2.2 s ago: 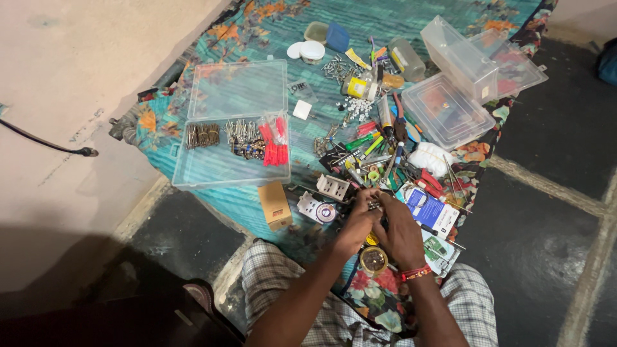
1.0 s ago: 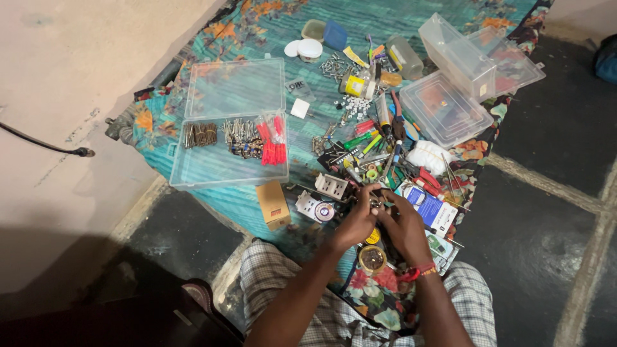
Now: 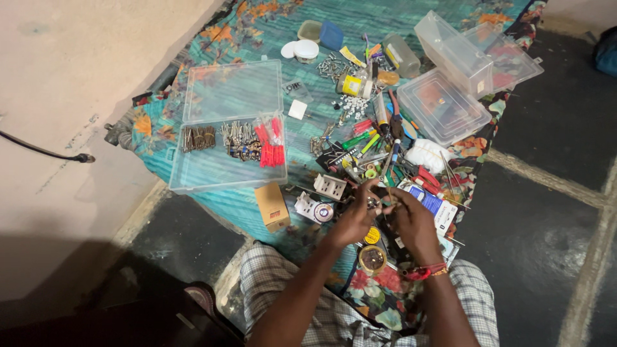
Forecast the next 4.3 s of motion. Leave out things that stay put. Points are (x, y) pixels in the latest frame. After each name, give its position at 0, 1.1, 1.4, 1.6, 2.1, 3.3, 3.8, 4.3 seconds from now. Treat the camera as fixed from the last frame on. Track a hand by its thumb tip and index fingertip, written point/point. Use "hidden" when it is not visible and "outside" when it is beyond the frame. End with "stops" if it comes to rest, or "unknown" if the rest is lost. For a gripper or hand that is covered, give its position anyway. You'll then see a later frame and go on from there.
right hand: (396, 208)/(392, 190) (378, 219)/(378, 197) (379, 221)/(384, 202) (381, 219)/(392, 204) (381, 219)/(388, 205) (374, 220)/(375, 199) (372, 219)/(372, 193) (373, 220)/(377, 200)

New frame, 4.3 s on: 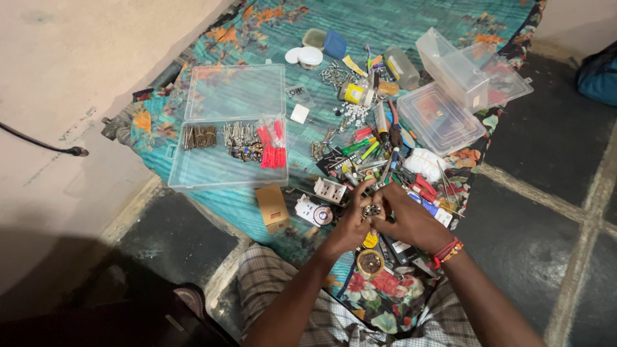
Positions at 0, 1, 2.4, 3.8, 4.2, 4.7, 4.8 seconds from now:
left hand: (371, 219)/(373, 179) (367, 223)/(367, 178) (364, 217)/(366, 175) (362, 217)/(365, 173) stops
right hand: (373, 223)/(377, 204) (369, 225)/(363, 204) (367, 221)/(365, 204) (364, 219)/(366, 201) (362, 218)/(359, 201) stops

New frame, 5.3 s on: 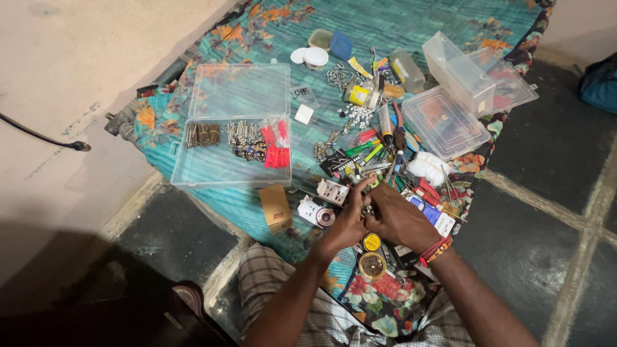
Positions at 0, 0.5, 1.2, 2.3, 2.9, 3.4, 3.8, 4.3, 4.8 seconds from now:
left hand: (374, 217)/(372, 178) (374, 215)/(369, 179) (368, 202)/(376, 192) (372, 205)/(374, 194) (373, 206)/(374, 206) (377, 207)/(376, 204) (373, 205)/(367, 195) (372, 208)/(364, 194) (371, 216)/(370, 191)
right hand: (369, 219)/(370, 199) (368, 218)/(378, 202) (376, 211)/(381, 202) (372, 211)/(377, 205) (388, 208)/(389, 218) (394, 216)/(387, 198) (380, 213)/(380, 195) (371, 219)/(377, 197) (373, 226)/(374, 201)

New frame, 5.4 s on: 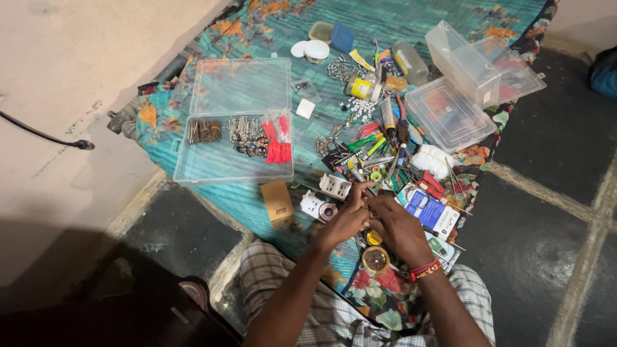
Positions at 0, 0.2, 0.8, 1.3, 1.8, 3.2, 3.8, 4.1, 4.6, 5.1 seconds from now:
handful of small metal screws: (369, 209) (368, 211) (365, 209) (364, 208) (382, 206) (373, 205) (378, 209) (372, 206) stops
left hand: (368, 213)/(373, 185) (367, 211)/(372, 184) (359, 201)/(370, 193) (365, 196)/(375, 200) (378, 198)/(387, 195) (383, 207)/(386, 201) (381, 206)/(386, 197) (372, 196)/(379, 193) (380, 205)/(381, 192) (357, 184)/(370, 189)
right hand: (369, 224)/(367, 200) (367, 225)/(367, 200) (368, 217)/(368, 198) (392, 199)/(385, 191) (413, 207)/(406, 192) (391, 210)/(389, 193) (391, 208)/(388, 199) (401, 206)/(400, 189) (381, 221)/(388, 184) (385, 216)/(396, 184)

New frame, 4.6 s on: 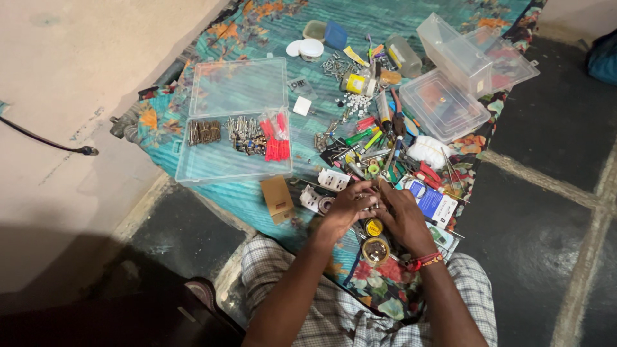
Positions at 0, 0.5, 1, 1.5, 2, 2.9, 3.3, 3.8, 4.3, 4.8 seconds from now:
handful of small metal screws: (369, 203) (365, 201) (366, 201) (364, 203) (364, 202) (359, 203) (352, 199) (352, 193) (360, 203) (360, 204)
left hand: (375, 198)/(375, 186) (351, 179)/(365, 183) (352, 179)/(375, 187) (349, 178)/(376, 189) (348, 179)/(375, 188) (366, 188)/(370, 188) (359, 187)/(362, 181) (349, 179)/(360, 181) (355, 182)/(372, 191) (363, 188)/(370, 191)
right hand: (375, 214)/(381, 177) (380, 208)/(389, 177) (367, 212)/(368, 180) (379, 208)/(388, 181) (368, 212)/(382, 186) (390, 210)/(396, 185) (377, 256)/(374, 235) (372, 260)/(374, 242) (377, 199)/(382, 179) (380, 194)/(385, 179)

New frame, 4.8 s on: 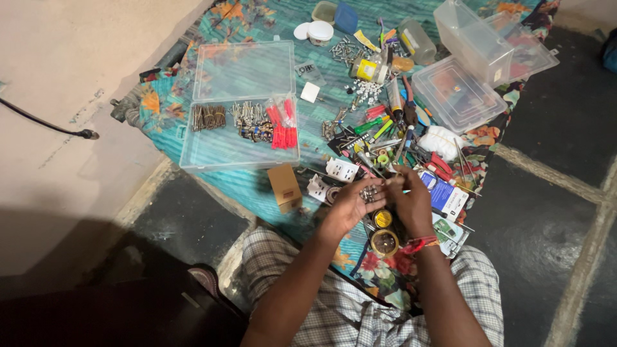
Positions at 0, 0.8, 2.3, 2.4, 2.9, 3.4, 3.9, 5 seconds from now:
left hand: (372, 178)/(380, 181) (356, 173)/(363, 172) (348, 168)/(370, 180) (348, 169)/(369, 177) (361, 191)/(370, 185) (366, 192)/(374, 184) (365, 191)/(370, 184) (369, 195)/(375, 181)
right hand: (390, 184)/(395, 169) (354, 197)/(365, 173) (366, 205)/(364, 164) (364, 206)/(360, 165) (371, 204)/(368, 168) (376, 197)/(370, 171) (371, 207)/(367, 172) (370, 206)/(364, 180)

